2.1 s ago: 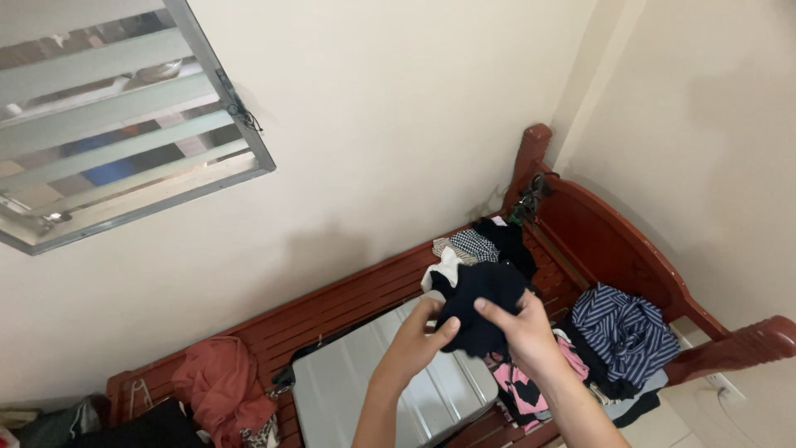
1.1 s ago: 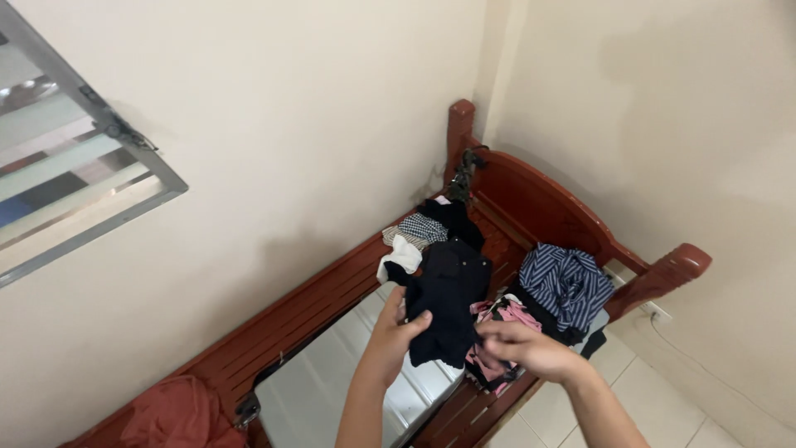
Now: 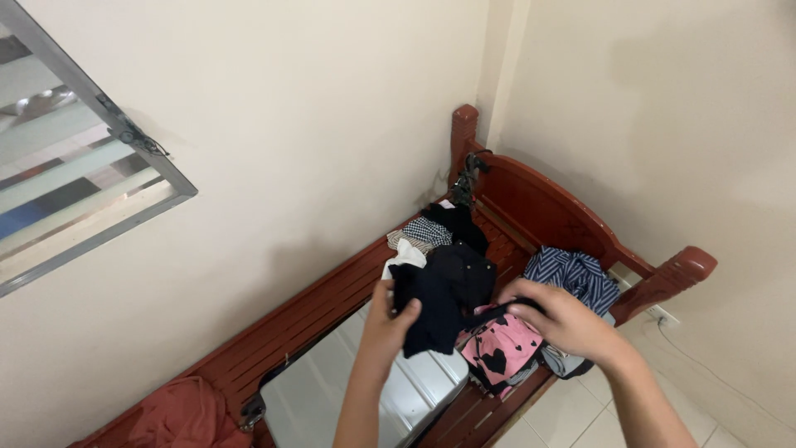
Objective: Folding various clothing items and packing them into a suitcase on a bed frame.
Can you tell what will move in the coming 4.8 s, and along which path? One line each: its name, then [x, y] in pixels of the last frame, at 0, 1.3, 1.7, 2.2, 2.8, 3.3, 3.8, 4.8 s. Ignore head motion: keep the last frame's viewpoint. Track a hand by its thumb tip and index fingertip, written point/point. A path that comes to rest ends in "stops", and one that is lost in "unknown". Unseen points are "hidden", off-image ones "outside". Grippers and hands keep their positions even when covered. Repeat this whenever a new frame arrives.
dark navy strappy garment: [427, 311] [509, 338] [528, 357] [517, 328] [514, 304] [503, 314] [500, 333] [500, 333]
left hand: [417, 298]/[405, 284] [501, 328]/[490, 317] [525, 356]/[517, 335] [512, 329]/[494, 311] [511, 334]/[505, 304] [490, 319]/[485, 294] [405, 309]/[384, 282] [390, 289]/[359, 266]
right hand: [509, 313]/[499, 309] [519, 328]/[517, 316] [533, 349]/[537, 336] [530, 324]/[535, 314] [519, 326]/[517, 298] [508, 314]/[506, 296] [445, 311]/[438, 294] [407, 273]/[400, 258]

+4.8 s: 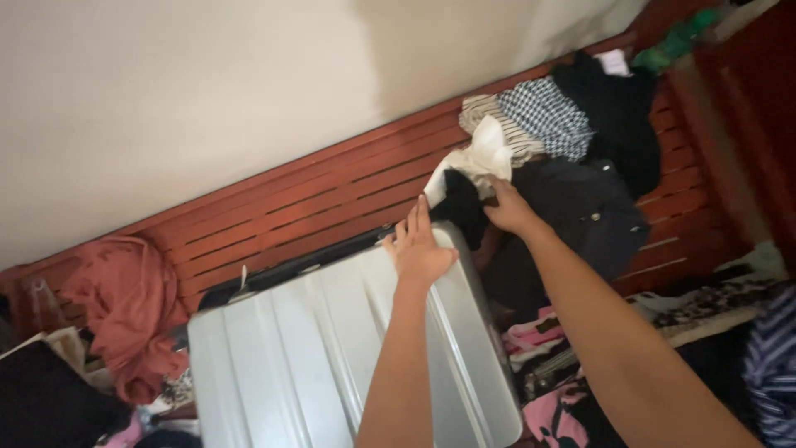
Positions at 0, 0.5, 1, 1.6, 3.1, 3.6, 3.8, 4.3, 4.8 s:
white bra: [480, 157] [480, 165] [520, 167] [456, 268] [420, 296] [421, 356] [398, 341] [407, 306] [375, 302]
left hand: [457, 255]/[419, 196] [460, 257]/[425, 202] [453, 309]/[424, 265] [393, 359]/[403, 317] [219, 425]/[241, 410] outside outside [281, 375]/[270, 350] [299, 346]/[249, 340]
right hand: [489, 208]/[487, 179] [501, 203]/[497, 172] [567, 235]/[559, 171] outside/[492, 411] outside outside outside outside unknown

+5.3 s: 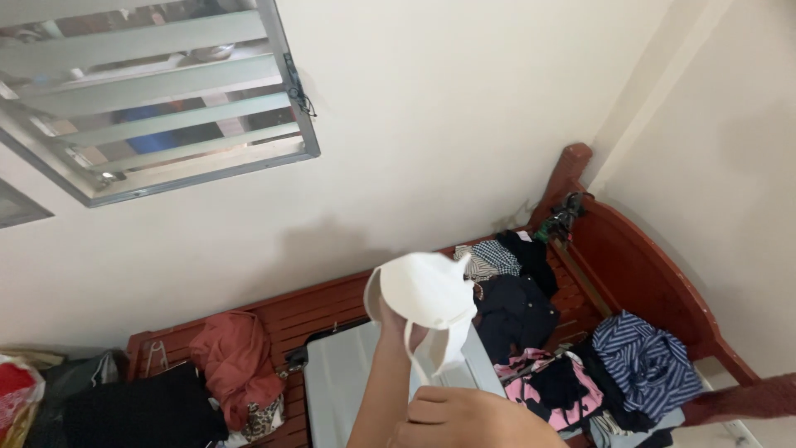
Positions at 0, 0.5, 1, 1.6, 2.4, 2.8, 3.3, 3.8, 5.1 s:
white bra: [425, 299] [435, 276] [426, 294] [447, 305] [462, 306] [476, 306] [482, 317] [451, 331] [431, 302]
left hand: [392, 275]/[419, 267] [405, 265]/[442, 252] [409, 270]/[447, 266] [407, 279]/[446, 286] [425, 310]/[408, 277] [426, 305]/[393, 265] [466, 323]/[464, 302] [436, 322]/[432, 285] [427, 329]/[407, 293]
right hand: outside/[412, 437] [410, 335]/[408, 274] [497, 273]/[499, 256] [512, 276]/[497, 271] [501, 280]/[498, 265] [496, 274]/[493, 260] [504, 269]/[500, 249] [490, 334]/[453, 350] [456, 314]/[466, 301]

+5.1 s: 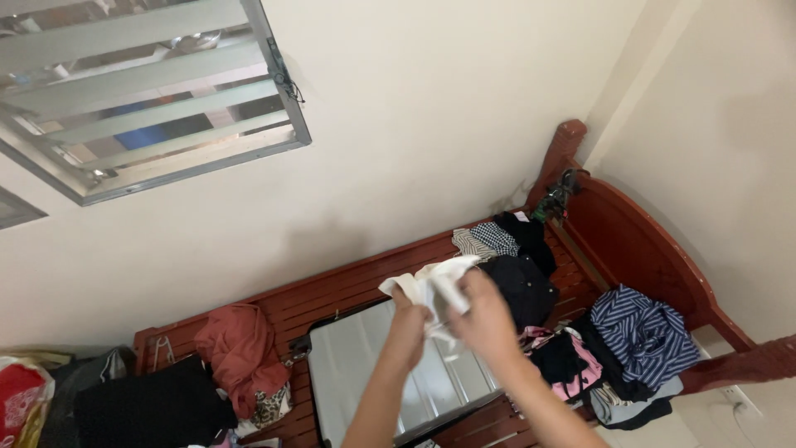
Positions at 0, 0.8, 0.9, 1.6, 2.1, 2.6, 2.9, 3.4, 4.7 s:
white bra: [430, 289] [456, 299] [456, 301] [457, 299] [449, 299] [465, 308] [471, 317] [480, 297] [487, 292]
left hand: [427, 315]/[406, 280] [415, 287]/[426, 276] [421, 288]/[433, 278] [446, 306]/[420, 260] [396, 288]/[370, 254] [410, 307]/[403, 294] [456, 324]/[458, 279] [426, 317]/[434, 289] [465, 285]/[449, 264]
right hand: [456, 299]/[465, 286] [490, 263]/[469, 274] [483, 271]/[468, 277] [466, 303]/[469, 288] [480, 314]/[477, 293] [497, 293]/[493, 272] [490, 301]/[475, 281] [514, 276]/[507, 252] [544, 271]/[522, 266]

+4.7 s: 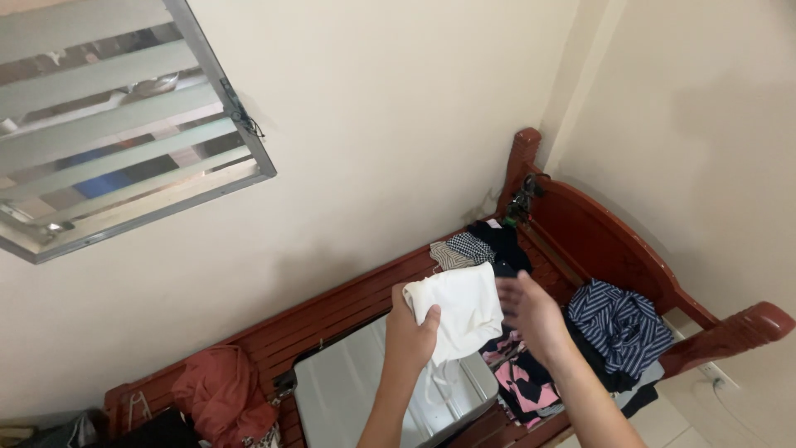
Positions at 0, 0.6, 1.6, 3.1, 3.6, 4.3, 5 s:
white bra: [458, 310] [467, 301] [479, 344] [580, 376] [563, 394] [553, 351] [521, 370]
left hand: [436, 306]/[418, 287] [453, 315]/[448, 293] [463, 342]/[477, 342] [595, 367]/[597, 364] [571, 370]/[554, 356] [551, 340]/[554, 312] [461, 317]/[459, 291]
right hand: [508, 282]/[489, 279] [512, 280]/[485, 277] [493, 305]/[497, 291] [640, 380]/[619, 363] [599, 381]/[592, 372] [563, 356]/[576, 352] [504, 325]/[505, 319]

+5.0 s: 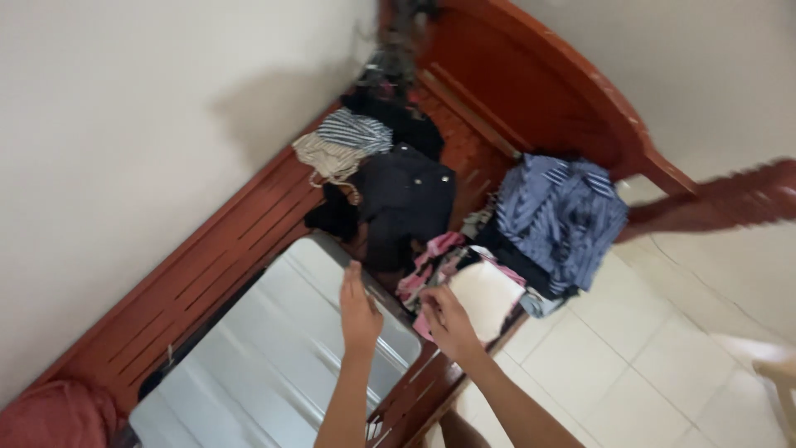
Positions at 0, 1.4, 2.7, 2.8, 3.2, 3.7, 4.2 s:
small black garment: [333, 213] [320, 234] [219, 426] [210, 426] [215, 433] outside outside
left hand: [368, 298]/[355, 264] [316, 284]/[263, 256] outside outside outside outside outside
right hand: [426, 305]/[426, 295] [341, 232]/[332, 233] [256, 415]/[230, 371] [228, 435]/[208, 388] outside outside outside

